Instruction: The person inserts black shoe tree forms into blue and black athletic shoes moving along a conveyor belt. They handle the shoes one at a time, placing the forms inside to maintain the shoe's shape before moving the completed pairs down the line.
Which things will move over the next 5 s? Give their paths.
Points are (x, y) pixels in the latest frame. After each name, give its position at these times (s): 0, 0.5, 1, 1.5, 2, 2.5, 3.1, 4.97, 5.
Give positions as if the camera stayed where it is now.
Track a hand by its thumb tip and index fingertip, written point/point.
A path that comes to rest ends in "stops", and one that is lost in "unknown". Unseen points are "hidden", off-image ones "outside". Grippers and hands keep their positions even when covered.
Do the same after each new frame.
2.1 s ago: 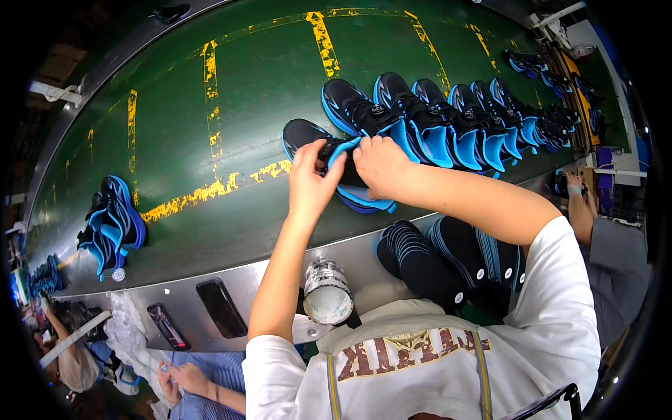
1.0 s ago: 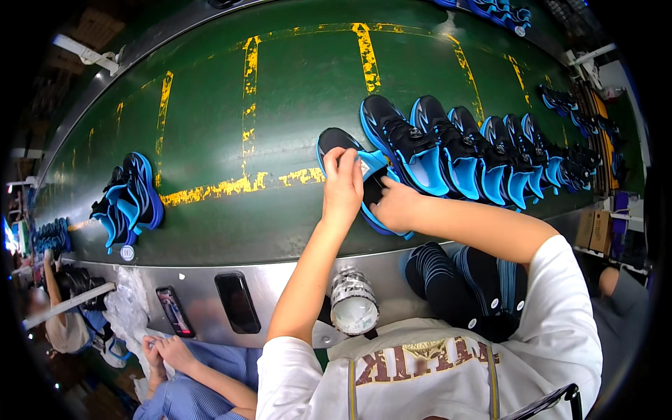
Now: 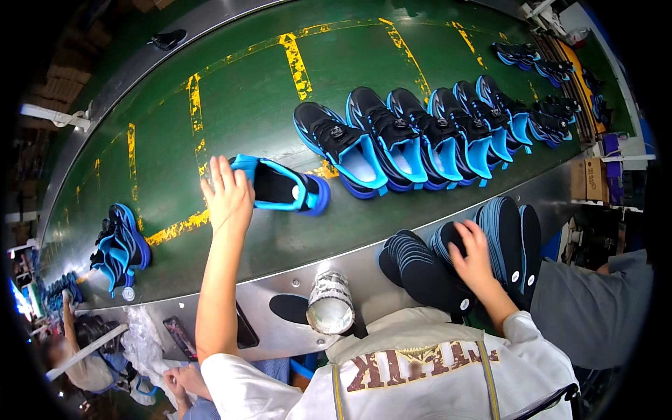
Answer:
black and blue athletic shoe: (275, 186) (182, 233) stops
black and blue athletic shoe: (339, 148) (339, 148) (343, 159) (341, 162) (343, 165) (345, 167) (349, 175) (292, 186) (292, 186)
black and blue athletic shoe: (385, 138) (385, 138) (385, 138) (385, 138) (385, 138) (385, 138) (385, 138) (386, 159) (386, 159)
black insole with blue underside: (458, 247) (483, 242) (424, 190) (358, 175) (355, 170) (353, 170) (370, 190) (296, 203) (296, 203)
left hand: (246, 181)/(235, 174) (195, 171)/(191, 174) (325, 123)/(317, 123) (336, 144)/(328, 158) (333, 143)/(329, 156) (323, 148)/(311, 144) (350, 184)/(341, 174) (384, 143)/(376, 149) (387, 143)/(381, 150)
right hand: (453, 246)/(459, 226) (488, 272)/(498, 250) (421, 184)/(421, 187) (373, 197)/(379, 184) (361, 179)/(363, 177) (367, 191)/(369, 187) (401, 225)/(405, 216) (410, 202)/(414, 189) (415, 206)/(419, 192)

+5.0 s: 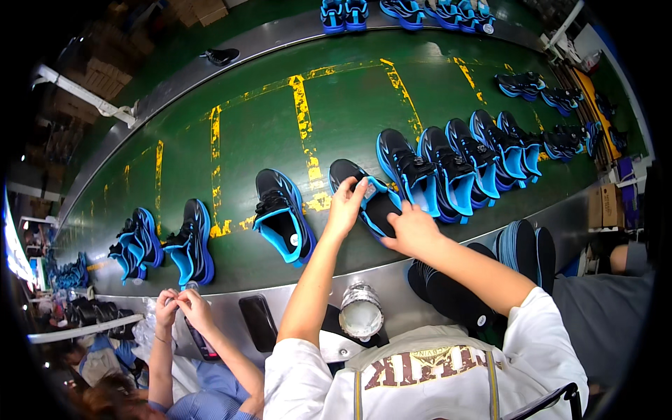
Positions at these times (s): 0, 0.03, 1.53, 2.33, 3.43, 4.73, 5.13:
black and blue athletic shoe: (366, 196) (367, 196) (368, 202) (347, 207) (340, 205) stops
black and blue athletic shoe: (407, 171) (407, 171) (407, 171) (407, 171) (405, 179) (396, 199) (398, 200)
black insole with blue underside: (379, 209) (380, 210) (383, 218) (353, 217) (345, 215) stops
black insole with blue underside: hidden hidden hidden hidden (472, 222) (402, 206) (402, 207)
left hand: (365, 181)/(362, 187) (367, 182)/(366, 188) (374, 206)/(365, 197) (324, 202)/(320, 201) (417, 166)/(402, 153) (406, 180)/(389, 189) (409, 185)/(389, 167)
right hand: (388, 236)/(394, 225) (394, 240)/(399, 228) (396, 245)/(398, 232) (436, 258)/(435, 236) (483, 219)/(483, 223) (412, 216)/(410, 212) (417, 221)/(418, 220)

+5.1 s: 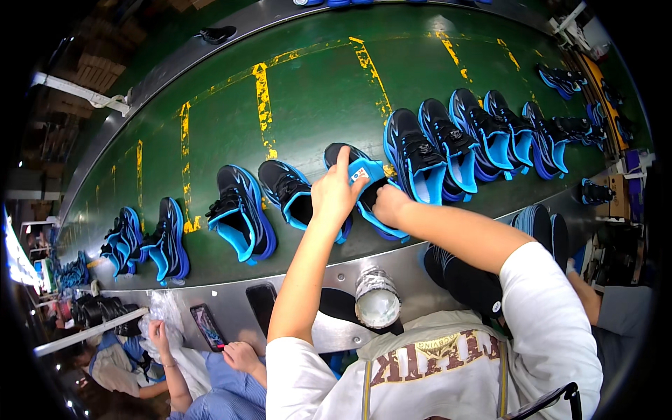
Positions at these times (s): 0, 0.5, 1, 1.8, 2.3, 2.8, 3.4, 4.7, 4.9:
black and blue athletic shoe: (365, 190) (364, 189) (341, 198) (352, 186) stops
black and blue athletic shoe: (414, 156) (414, 156) (414, 156) (419, 165) (412, 173) (413, 181) (412, 182) (394, 156) (394, 156)
black insole with blue underside: (374, 195) (377, 204) (342, 205) (366, 194) stops
black insole with blue underside: hidden hidden (461, 260) (505, 213) (424, 183) (423, 190) (421, 190) (423, 163) (423, 163)
left hand: (367, 178)/(345, 159) (363, 178)/(344, 176) (303, 188)/(290, 176) (427, 153)/(405, 145) (416, 158)/(404, 173) (419, 158)/(403, 175) (418, 160)/(406, 169) (405, 124)/(395, 106) (453, 161)/(443, 133)
right hand: (384, 214)/(387, 211) (389, 236)/(391, 224) (442, 272)/(436, 250) (507, 251)/(512, 232) (422, 205)/(423, 201) (428, 212)/(429, 207) (427, 211)/(425, 206) (520, 252)/(525, 228) (524, 271)/(531, 242)

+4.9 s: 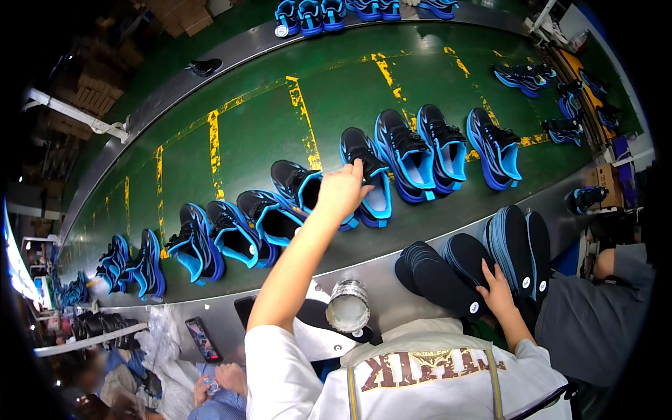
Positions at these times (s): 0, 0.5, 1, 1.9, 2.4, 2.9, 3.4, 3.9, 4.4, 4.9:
black and blue athletic shoe: (365, 176) (379, 194) (374, 189) (377, 191) (378, 193) (377, 202) (358, 189) (352, 184) stops
black and blue athletic shoe: (404, 154) (404, 154) (404, 154) (404, 154) (404, 154) (404, 154) (404, 154) (403, 156) (408, 185) (406, 185)
black insole with blue underside: (471, 259) (442, 236) (388, 198) (388, 197) (389, 204) (395, 215) (372, 201) (361, 197) stops
black insole with blue underside: hidden hidden hidden hidden hidden hidden hidden (471, 270) (452, 196) (422, 193)
left hand: (370, 188)/(357, 161) (371, 172)/(357, 179) (371, 168)/(361, 185) (370, 172)/(361, 187) (371, 179)/(367, 169) (373, 212)/(369, 206) (356, 173)/(354, 179) (417, 154)/(406, 134) (409, 161)/(392, 173) (407, 158)/(396, 168)
right hand: (479, 292)/(484, 261) (448, 234)/(450, 235) (397, 215)/(399, 199) (397, 217)/(396, 214) (405, 227)/(409, 222) (418, 253)/(419, 241) (393, 239)/(388, 223) (478, 302)/(484, 270) (464, 216)/(465, 212) (437, 216)/(438, 202)

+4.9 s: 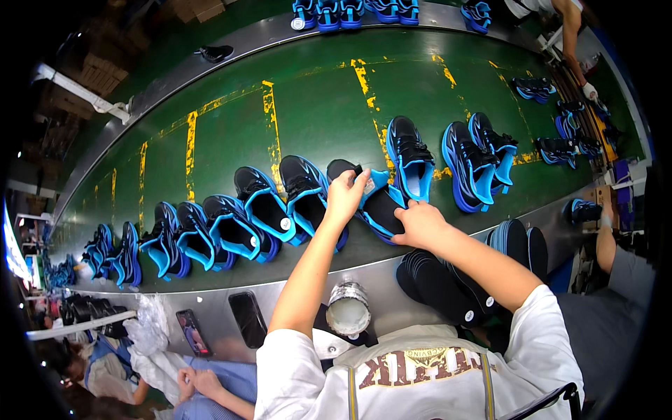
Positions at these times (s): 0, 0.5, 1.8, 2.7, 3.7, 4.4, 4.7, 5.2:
black and blue athletic shoe: (410, 160) (410, 160) (410, 160) (411, 163) (423, 184) stops
black insole with blue underside: hidden hidden (484, 260) (495, 260) (439, 192) (431, 193) stops
left hand: (367, 172)/(358, 181) (373, 179)/(361, 187) (360, 209)/(358, 207) (412, 171)/(410, 147) (431, 169)/(414, 171) (425, 166)/(419, 172) (425, 172)/(416, 180) (427, 174)/(416, 179)
right hand: (397, 236)/(401, 220) (388, 219)/(388, 217) (404, 254)/(405, 247) (504, 287)/(509, 268) (444, 212)/(451, 193) (435, 210)/(436, 207) (440, 210)/(439, 207) (442, 208)/(440, 203)

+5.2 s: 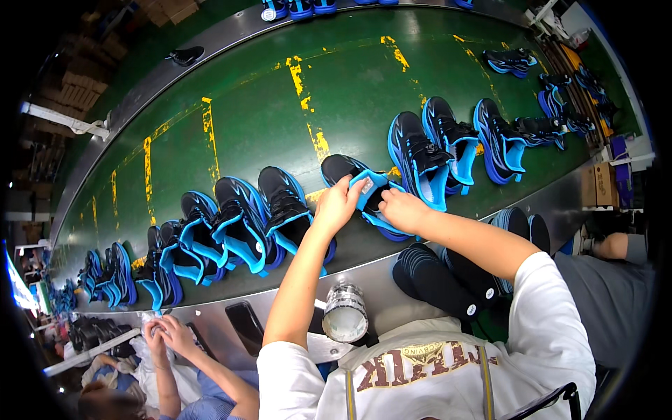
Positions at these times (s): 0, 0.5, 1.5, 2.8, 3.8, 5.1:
black and blue athletic shoe: (365, 194) (365, 194) (365, 209) (335, 192) stops
black and blue athletic shoe: (418, 159) (418, 159) (418, 159) (416, 164) (408, 173) (410, 173)
black insole with blue underside: (377, 201) (376, 201) (385, 221) (352, 196) stops
black insole with blue underside: hidden hidden hidden (498, 216) (417, 180) (421, 184)
left hand: (362, 182)/(353, 187) (360, 181)/(353, 186) (367, 220)/(359, 216) (409, 148)/(402, 131) (411, 152)/(392, 152) (414, 165)/(404, 141)
right hand: (388, 214)/(387, 209) (386, 216)/(386, 210) (411, 261)/(411, 249) (513, 255)/(515, 233) (431, 209)/(433, 200) (428, 215)/(424, 201)

